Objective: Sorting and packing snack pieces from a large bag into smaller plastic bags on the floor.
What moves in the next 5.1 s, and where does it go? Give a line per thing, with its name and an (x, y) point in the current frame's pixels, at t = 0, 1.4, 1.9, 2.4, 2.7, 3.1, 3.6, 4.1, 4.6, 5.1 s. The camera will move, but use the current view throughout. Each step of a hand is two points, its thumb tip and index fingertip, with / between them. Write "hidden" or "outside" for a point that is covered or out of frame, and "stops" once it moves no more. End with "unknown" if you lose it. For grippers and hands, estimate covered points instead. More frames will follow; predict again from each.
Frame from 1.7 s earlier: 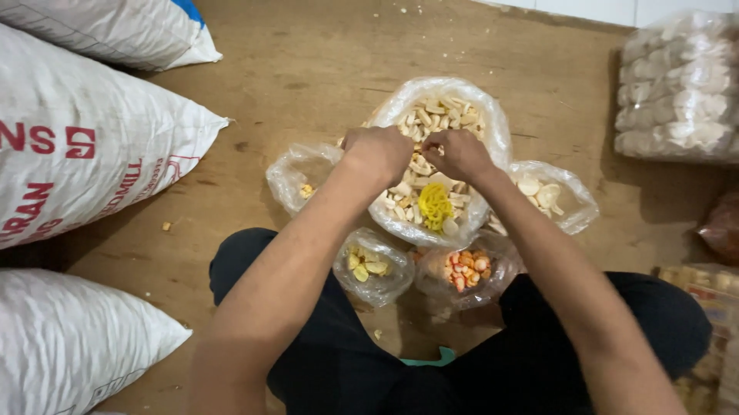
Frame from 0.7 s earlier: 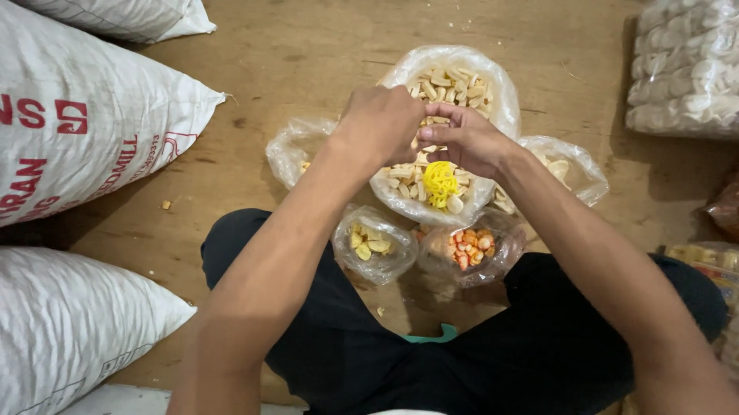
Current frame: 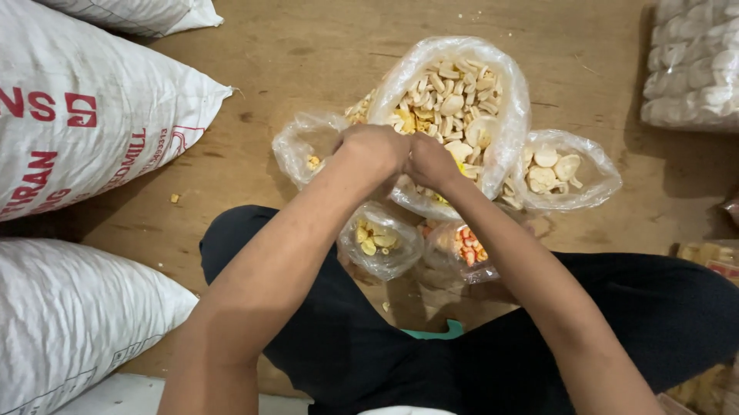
few pale yellow chips: (401, 120) (401, 120) (402, 112) (431, 114) (443, 164) (420, 236) hidden hidden hidden hidden
left hand: (386, 176)/(392, 161) (389, 204)/(401, 173) (379, 155)/(385, 146) (399, 134)/(402, 123) (425, 169)/(422, 155) (393, 232)/(398, 211) (389, 186)/(392, 184) (375, 180)/(379, 178) (376, 179)/(378, 174) (377, 171)/(377, 167)
right hand: (397, 162)/(399, 154) (430, 135)/(428, 130) (406, 126)/(408, 124) (435, 115)/(440, 115) (459, 163)/(455, 163) (433, 239)/(434, 238) (393, 297)/(397, 287) (386, 278)/(380, 260) (383, 270)/(370, 264) (417, 133)/(413, 121)

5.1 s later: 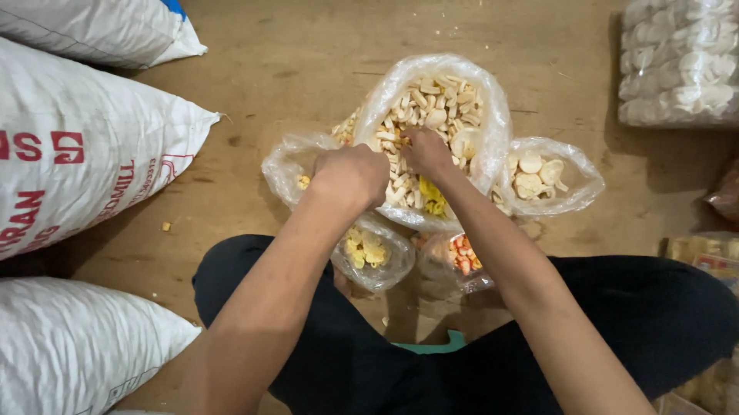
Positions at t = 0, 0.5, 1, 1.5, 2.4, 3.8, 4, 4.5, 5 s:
small pale yellow chip: hidden hidden (424, 142) (412, 245) hidden hidden hidden hidden hidden
round pale yellow chip: hidden hidden hidden hidden hidden (463, 170) (450, 184) (417, 248) (375, 250)
left hand: (365, 191)/(366, 186) (374, 180)/(376, 175) (371, 166)/(377, 163) (395, 241)/(403, 236) (363, 177)/(368, 181) (433, 201)/(441, 166) (419, 217)/(423, 189) (400, 265)/(405, 226) (360, 256)/(374, 230)
right hand: (403, 149)/(399, 137) (400, 144)/(398, 144) (431, 139)/(432, 146) (425, 245)/(414, 247) (426, 149)/(426, 132) (449, 182)/(451, 191) (445, 205)/(448, 213) (425, 267)/(429, 272) (441, 272)/(429, 258)

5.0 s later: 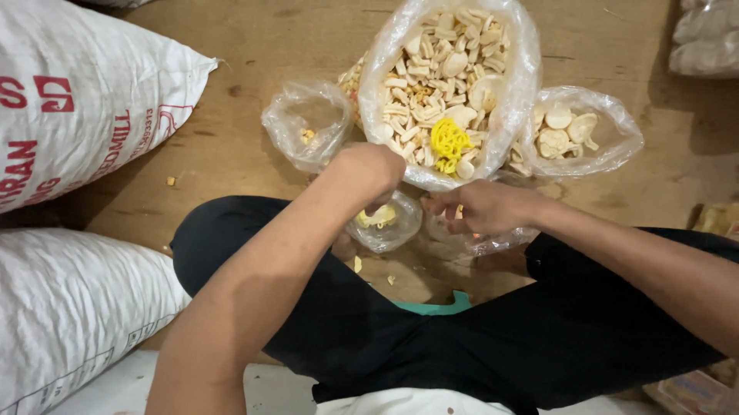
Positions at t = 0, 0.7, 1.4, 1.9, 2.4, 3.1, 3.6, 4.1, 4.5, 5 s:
small plastic bag of golden nuggets: (307, 124) (307, 124) (307, 124) (307, 124) (307, 124) (297, 119) (311, 139) (319, 148) stops
left hand: (363, 213)/(379, 186) (374, 122)/(380, 130) (370, 114)/(377, 121) (363, 115)/(373, 114) (357, 110)/(368, 113) (277, 93)/(272, 93) (293, 132)/(286, 126) (301, 105)/(286, 99) (295, 94)/(288, 90) (292, 91)/(284, 86)
right hand: (448, 232)/(437, 216) (418, 103)/(413, 97) (422, 91)/(411, 88) (424, 93)/(420, 89) (423, 92)/(421, 88) (288, 126)/(293, 104) (324, 187)/(326, 170) (342, 183)/(342, 180) (331, 179)/(332, 173) (417, 96)/(404, 83)

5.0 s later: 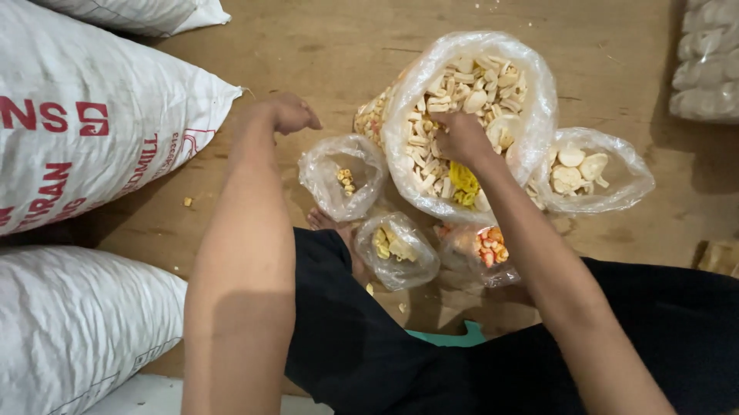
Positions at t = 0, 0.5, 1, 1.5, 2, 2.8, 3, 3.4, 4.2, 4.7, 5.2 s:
yellow curly cracker: (463, 178) (463, 178) (463, 178) (459, 169) (470, 143) (475, 141) (493, 146) stops
left hand: (319, 127)/(310, 121) (357, 114)/(365, 86) (409, 144)/(405, 126) (356, 157)/(350, 129) (375, 154)/(368, 134) (391, 152)/(383, 135) (416, 154)/(411, 136) (427, 158)/(426, 147) (490, 174)/(485, 162) (548, 156)/(530, 152) (470, 201)/(460, 193)
right hand: (437, 134)/(424, 121) (427, 100)/(432, 94) (444, 131)/(445, 134) (464, 201)/(442, 178) (472, 137)/(464, 126) (475, 179)/(461, 162) (527, 173)/(515, 151) (604, 185)/(596, 170) (547, 168)/(539, 142) (555, 167)/(550, 142) (593, 160)/(588, 136)

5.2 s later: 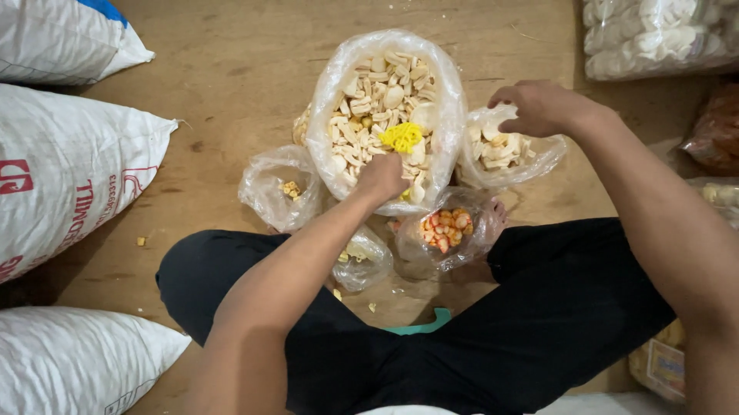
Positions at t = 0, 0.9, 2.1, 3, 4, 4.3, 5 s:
round white cracker: hidden hidden hidden hidden (411, 138) (423, 127) (500, 141)
left hand: (409, 191)/(400, 185) (449, 139)/(424, 131) (371, 195)/(374, 189) (404, 189)/(403, 185) (403, 177)/(428, 147) (420, 155)/(428, 133) (412, 160)/(420, 135)
right hand: (500, 131)/(494, 110) (454, 159)/(437, 136) (472, 164)/(463, 147) (513, 148)/(510, 133) (484, 142)/(476, 130) (472, 129)/(463, 103) (501, 135)/(504, 135)

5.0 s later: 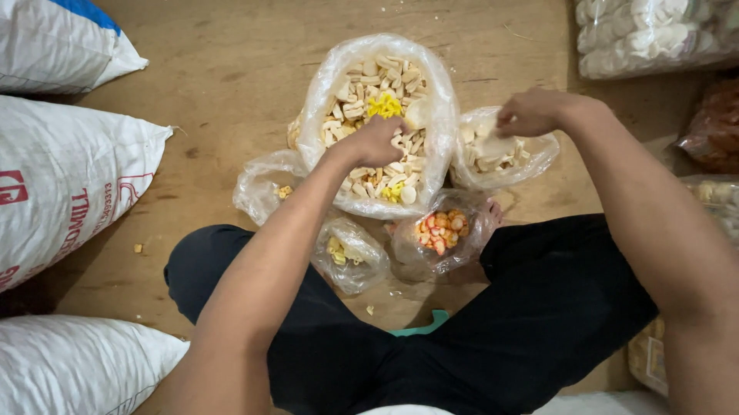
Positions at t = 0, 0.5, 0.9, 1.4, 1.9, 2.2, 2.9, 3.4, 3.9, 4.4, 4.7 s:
left hand: (405, 164)/(414, 139) (375, 188)/(379, 186) (408, 200)/(417, 183) (416, 157)/(413, 159) (432, 83)/(438, 78) (400, 98)/(392, 60) (303, 145)/(312, 144) (312, 150)/(310, 145) (303, 154)/(308, 147) (309, 143)/(318, 137) (305, 142)/(317, 126)
right hand: (495, 137)/(499, 136) (487, 134)/(480, 124) (464, 131)/(455, 125) (456, 138)/(449, 130) (480, 147)/(480, 137) (420, 174)/(409, 165) (336, 172)/(328, 162) (381, 161)/(366, 155) (393, 176)/(364, 183) (342, 159)/(320, 156) (336, 175)/(332, 171)

